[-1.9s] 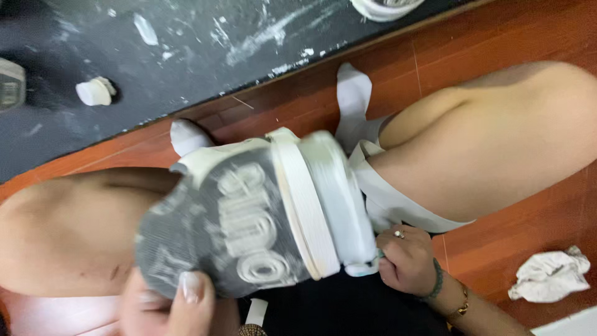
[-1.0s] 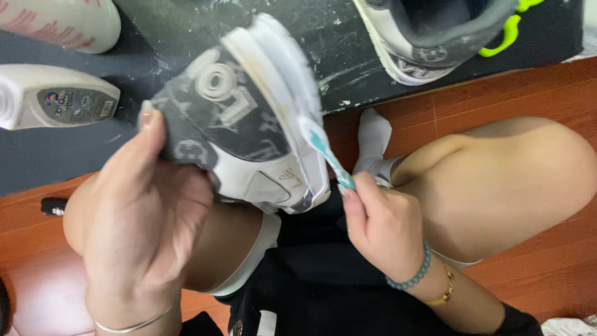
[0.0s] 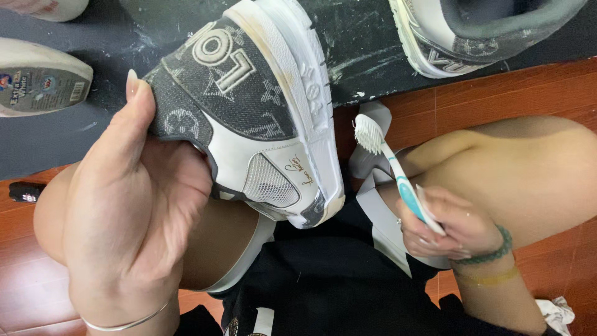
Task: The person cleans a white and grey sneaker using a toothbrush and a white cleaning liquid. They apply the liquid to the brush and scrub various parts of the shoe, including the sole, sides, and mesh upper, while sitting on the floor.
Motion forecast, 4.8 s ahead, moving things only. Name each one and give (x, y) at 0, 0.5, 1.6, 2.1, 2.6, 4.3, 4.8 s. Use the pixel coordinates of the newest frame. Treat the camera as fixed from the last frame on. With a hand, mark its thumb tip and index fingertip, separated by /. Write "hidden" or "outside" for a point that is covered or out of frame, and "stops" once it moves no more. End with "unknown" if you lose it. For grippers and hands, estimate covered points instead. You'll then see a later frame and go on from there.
white and grey sneaker: (257, 121) (269, 116) (253, 124) (237, 135) (239, 147) (254, 71) outside
white and teal toothbrush: (396, 173) (369, 158) (364, 168) (364, 196) (372, 223) (482, 175) (382, 186)
small white cleaner bottle: (42, 78) (42, 78) (42, 78) (42, 78) (42, 78) (42, 78) (29, 43)
left hand: (132, 86)/(170, 59) (259, 137)/(229, 110) (220, 143)/(210, 130) (154, 114)/(152, 97) (170, 95)/(186, 83) outside (83, 79)/(20, 26)
right hand: (422, 198)/(435, 236) (368, 179)/(372, 182) (372, 174)/(384, 181) (371, 193)/(392, 192) (381, 215)/(394, 213) (457, 191)/(436, 197) (393, 191)/(387, 149)

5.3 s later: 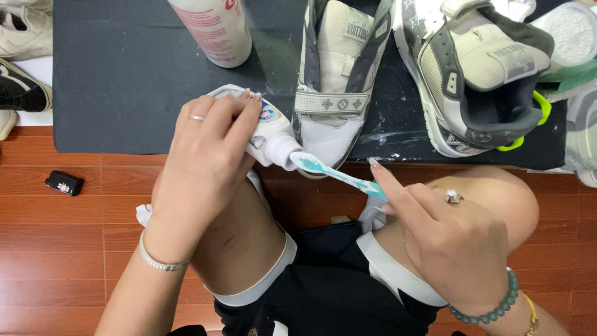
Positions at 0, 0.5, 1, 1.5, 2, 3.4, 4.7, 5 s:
white and teal toothbrush: (359, 184) (366, 197) (389, 207) (409, 209) (391, 219) (401, 188) (428, 177) (454, 150)
small white cleaner bottle: (257, 126) (292, 176) (254, 138) (187, 102) (282, 164) (256, 157) (195, 64) (195, 64)
left hand: (249, 150)/(258, 99) (276, 188)/(287, 165) (253, 145)/(270, 123) (186, 135)/(182, 103) (272, 179)/(298, 148) (248, 163)/(272, 140) unknown
right hand: (395, 202)/(377, 166) (386, 222)/(383, 195) (428, 214)/(411, 229) (451, 225)/(436, 245) (424, 247)/(413, 235) (487, 207)/(477, 200) (463, 214)/(452, 202) (465, 206)/(445, 174)

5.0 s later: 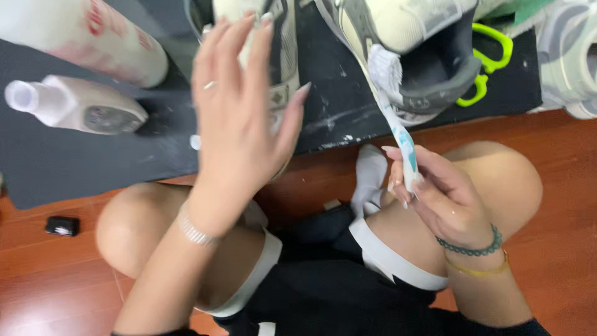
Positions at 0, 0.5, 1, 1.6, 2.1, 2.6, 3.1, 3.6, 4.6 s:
white and grey sneaker: (278, 65) (272, 90) (267, 136) (249, 128) (270, 147) (287, 163) (292, 160) (283, 148) (275, 127)
white and teal toothbrush: (396, 126) (405, 129) (382, 211) (344, 245) (361, 206) (399, 175) (414, 160) (350, 247) (346, 234)
left hand: (288, 95)/(259, 34) (300, 11)/outside (236, 61)/(217, 73) (198, 48)/(188, 40) (249, 64)/(247, 61) (277, 90)/(259, 83) (279, 102)/(260, 104) (274, 80)/(264, 78) (232, 59)/(225, 69)
right hand: (417, 182)/(394, 153) (417, 184)/(398, 155) (391, 202)/(381, 187) (358, 233)/(355, 221) (370, 217)/(364, 207) (404, 193)/(401, 180) (421, 183)/(423, 167) (368, 243)/(364, 225) (358, 239)/(355, 229)

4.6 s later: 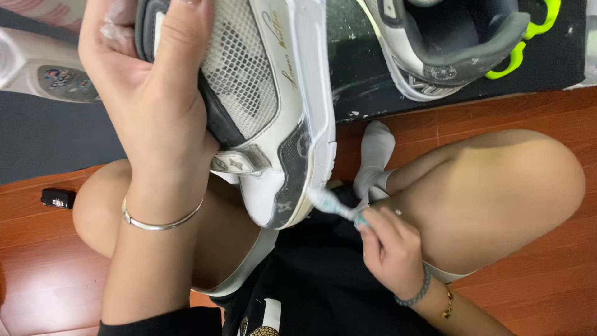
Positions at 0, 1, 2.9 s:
white and teal toothbrush: (353, 215) (343, 213) (340, 209)
left hand: outside/(191, 13) outside/(152, 28) unknown
right hand: (365, 220)/(363, 210) (350, 217)/(350, 204) (337, 212)/(336, 206)

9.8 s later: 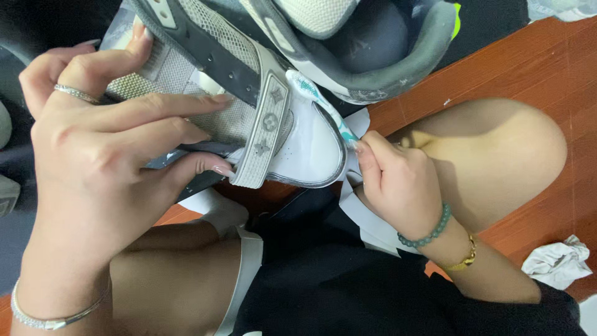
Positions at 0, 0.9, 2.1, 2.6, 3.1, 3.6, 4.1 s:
white and grey sneaker: (229, 93) (262, 128) (270, 193) (281, 172) (240, 227) (178, 309) (167, 296)
white and teal toothbrush: (338, 123) (350, 174) (357, 161) (358, 181) (385, 222) (303, 250) (305, 231)
left hand: (229, 167)/(192, 139) (214, 151)/(213, 138) (152, 179)/(168, 181) (218, 179)/(189, 160) unknown
right hand: (364, 150)/(369, 160) (374, 194)/(377, 197) (381, 172)/(396, 181) (376, 195)/(378, 193) (394, 233)/(384, 232) (331, 239)/(324, 228) (346, 217)/(345, 212)

